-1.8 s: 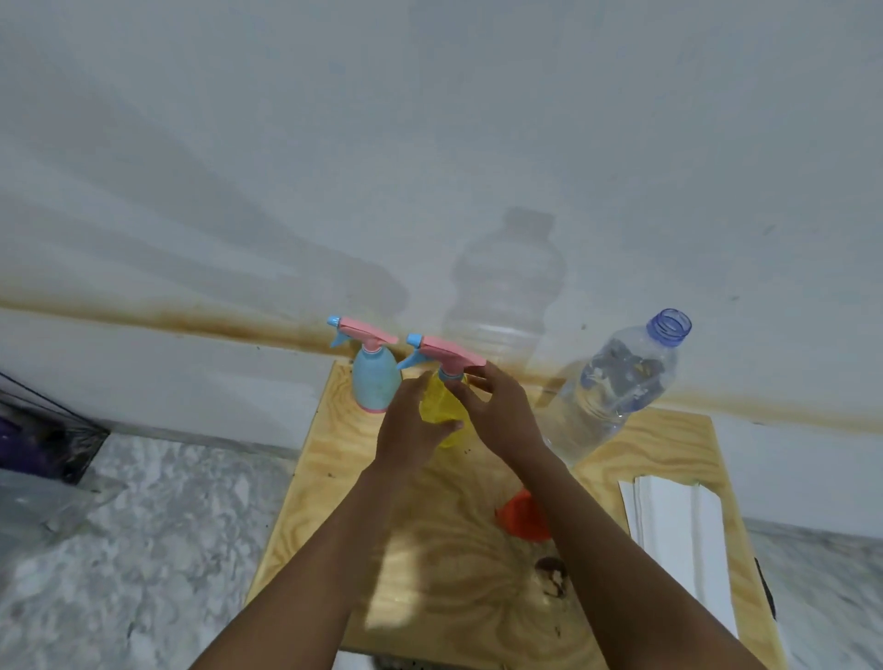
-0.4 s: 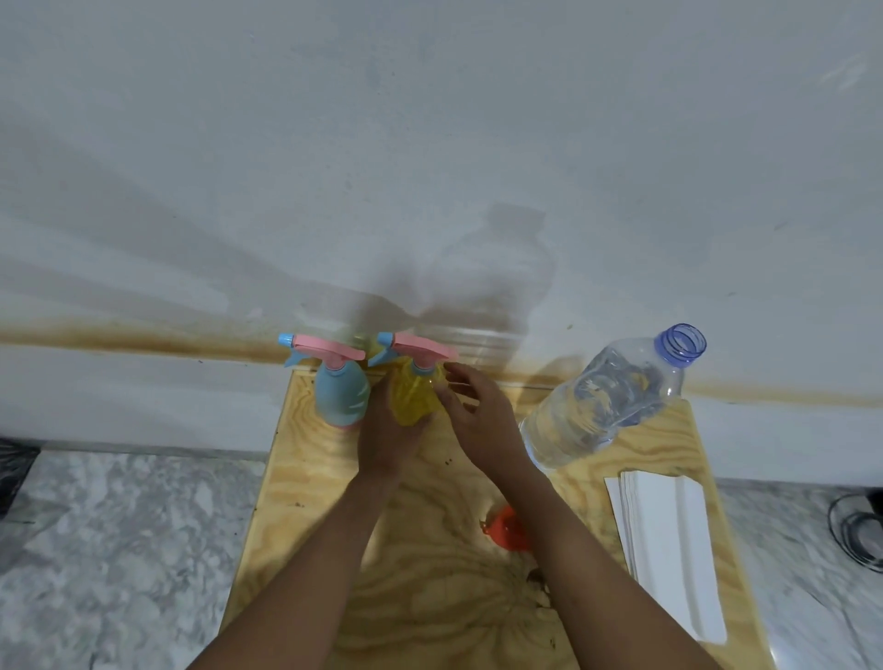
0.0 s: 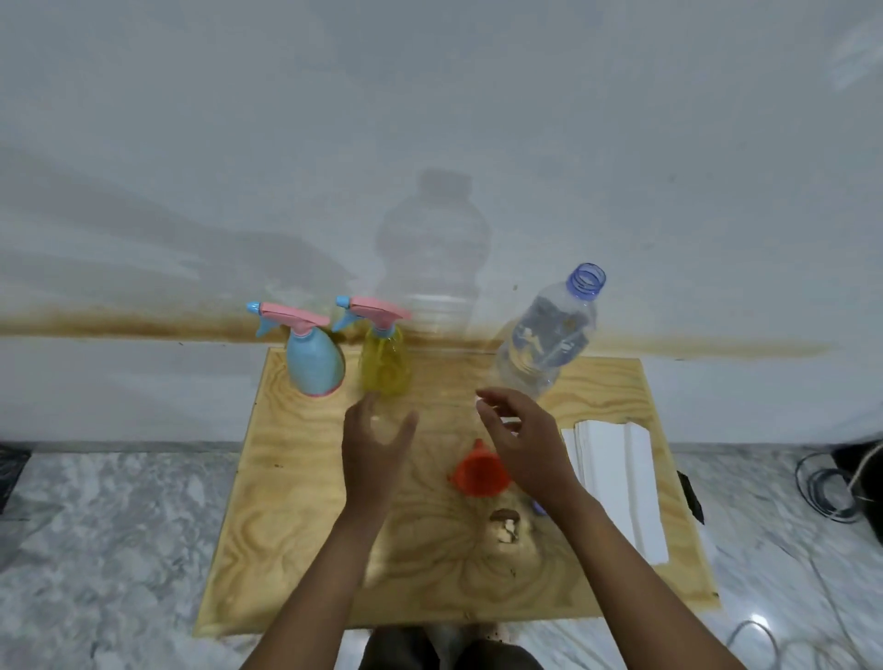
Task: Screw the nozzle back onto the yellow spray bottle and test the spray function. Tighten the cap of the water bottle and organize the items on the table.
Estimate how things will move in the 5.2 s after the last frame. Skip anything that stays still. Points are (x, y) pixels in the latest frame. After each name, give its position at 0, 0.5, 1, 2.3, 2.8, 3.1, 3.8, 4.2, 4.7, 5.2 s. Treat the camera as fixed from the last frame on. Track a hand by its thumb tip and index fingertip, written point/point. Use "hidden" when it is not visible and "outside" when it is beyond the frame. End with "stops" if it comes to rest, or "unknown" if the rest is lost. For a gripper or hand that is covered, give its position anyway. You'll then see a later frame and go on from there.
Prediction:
blue bottle cap: (538, 508) (538, 508) (541, 502) (582, 276) (580, 277) (574, 273) (577, 275) (574, 274) stops
left hand: (415, 412)/(383, 391) (603, 340)/(541, 273) (574, 333)/(541, 286) (571, 334)/(543, 285) (570, 333)/(543, 285) (569, 331)/(543, 284) (573, 333)/(553, 286) (570, 331)/(543, 284) (566, 336)/(539, 287) (560, 348)/(511, 287)
right hand: (481, 408)/(476, 393) (544, 504)/(548, 477) (542, 509)/(536, 487) (585, 281)/(576, 258) (590, 282)/(569, 257) (572, 279)/(573, 258) (572, 283)/(578, 254) (576, 277)/(568, 251) (575, 284)/(566, 254) (602, 331)/(597, 303)

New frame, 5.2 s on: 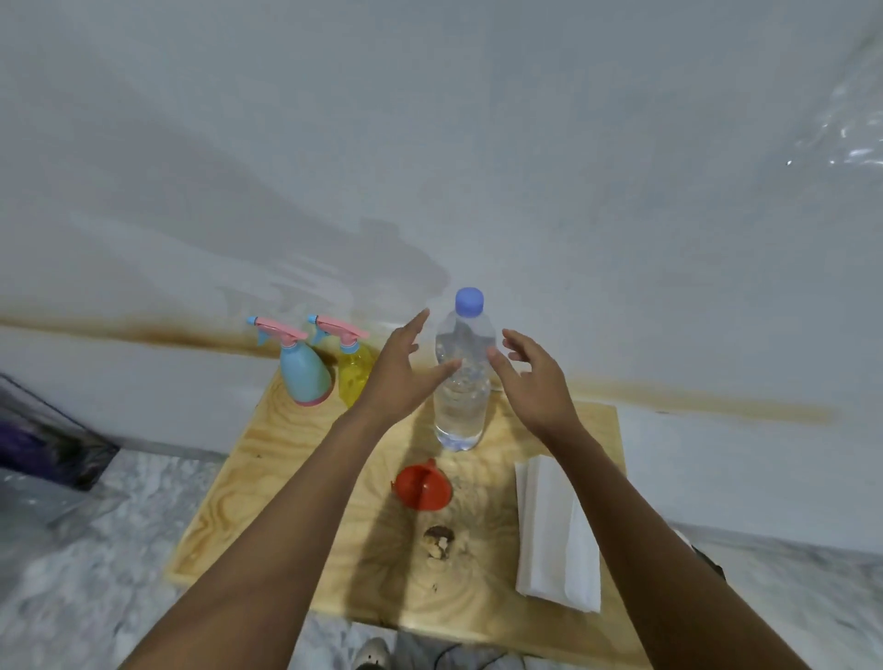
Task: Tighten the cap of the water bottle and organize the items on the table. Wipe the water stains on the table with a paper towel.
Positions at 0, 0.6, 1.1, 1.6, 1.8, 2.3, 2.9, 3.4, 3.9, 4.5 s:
clear plastic water bottle: (464, 376) (462, 371) (462, 366) (474, 345) (474, 336) (462, 335) stops
blue bottle cap: (469, 301) (474, 306) (478, 305) (495, 281) (491, 274) (473, 273) stops
red plastic funnel: (422, 485) (425, 486) (407, 446) (410, 396) (419, 392) (414, 397) stops
white paper towel sheet: (556, 539) (556, 539) (556, 539) (556, 539) (556, 539) (556, 539) (556, 539) (556, 539) (556, 539) (566, 516)
left hand: (457, 361)/(426, 310) (410, 481)/(411, 471) (390, 449)/(392, 452) (398, 418)/(396, 421) (406, 410)/(401, 414) (416, 422)/(405, 415) (420, 433)/(406, 423) (497, 540)/(480, 497) (502, 550)/(482, 503) (555, 560)/(557, 524)
right hand: (490, 347)/(503, 329) (445, 391)/(480, 351) (444, 369)/(479, 356) (457, 341)/(497, 337) (455, 330)/(495, 327) (443, 330)/(481, 325) (448, 339)/(484, 317) (575, 511)/(579, 510) (566, 542)/(575, 538) (578, 538)/(580, 544)

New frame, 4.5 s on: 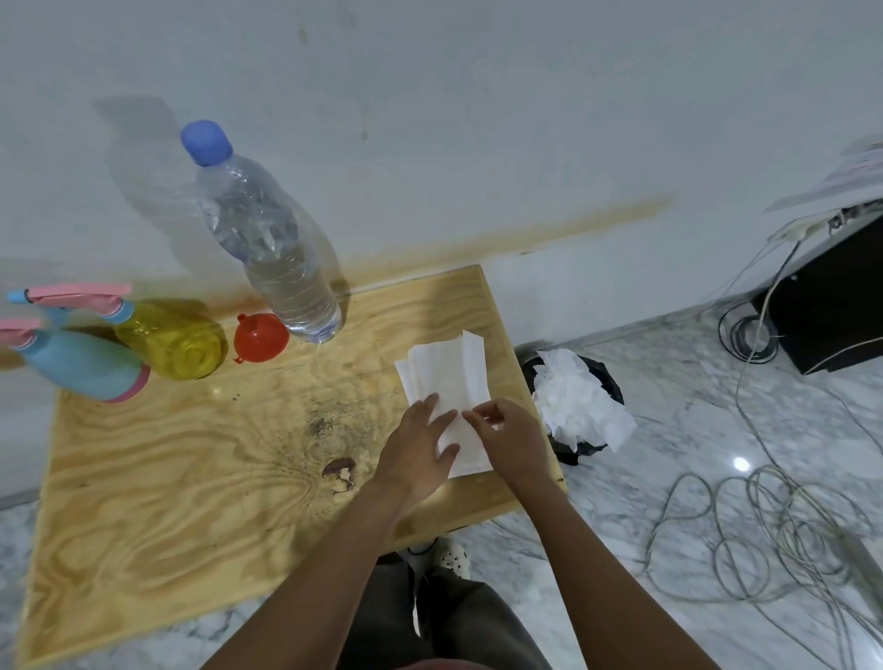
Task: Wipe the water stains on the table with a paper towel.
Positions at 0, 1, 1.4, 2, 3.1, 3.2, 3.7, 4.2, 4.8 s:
white paper towel sheet: (455, 394) (458, 392) (462, 364) (449, 370) (317, 389) (293, 405) (204, 489) (191, 409) (158, 427)
left hand: (455, 438)/(451, 404) (459, 439)/(442, 391) (462, 451)/(433, 396) (453, 458)/(437, 407) (295, 385)/(282, 362) (273, 404)/(264, 383) (113, 505)/(126, 492) (117, 515)/(47, 500) (121, 517)/(45, 495)
right hand: (469, 411)/(473, 415) (484, 398)/(481, 398) (470, 369)/(467, 362) (461, 321)/(450, 324) (338, 371)/(325, 352) (317, 396)/(301, 358) (203, 467)/(196, 483) (193, 423)/(174, 412) (151, 456)/(138, 428)

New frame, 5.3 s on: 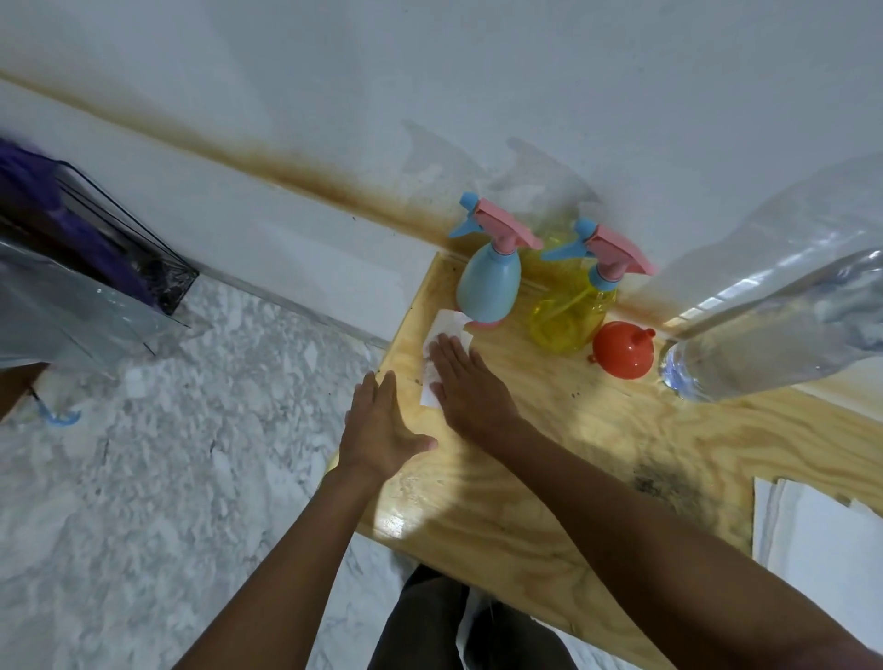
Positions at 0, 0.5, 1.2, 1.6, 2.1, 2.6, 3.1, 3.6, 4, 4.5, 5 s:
white paper towel sheet: (441, 352) (445, 381) (423, 394) (403, 386) (448, 372) (446, 387) (561, 450) outside outside outside outside
left hand: (439, 438)/(384, 369) (430, 453)/(375, 368) (422, 459)/(374, 364) (422, 461)/(377, 363) (429, 449)/(370, 366) (439, 456)/(371, 368) (486, 460)/(452, 407) (796, 588)/(757, 511) outside (878, 642)/(848, 570) (872, 638)/(853, 560)
right hand: (440, 391)/(439, 355) (460, 426)/(443, 396) (444, 434)/(421, 418) (417, 426)/(399, 413) (457, 410)/(436, 390) (466, 435)/(455, 416) (563, 454)/(555, 434) outside/(879, 591) outside outside outside

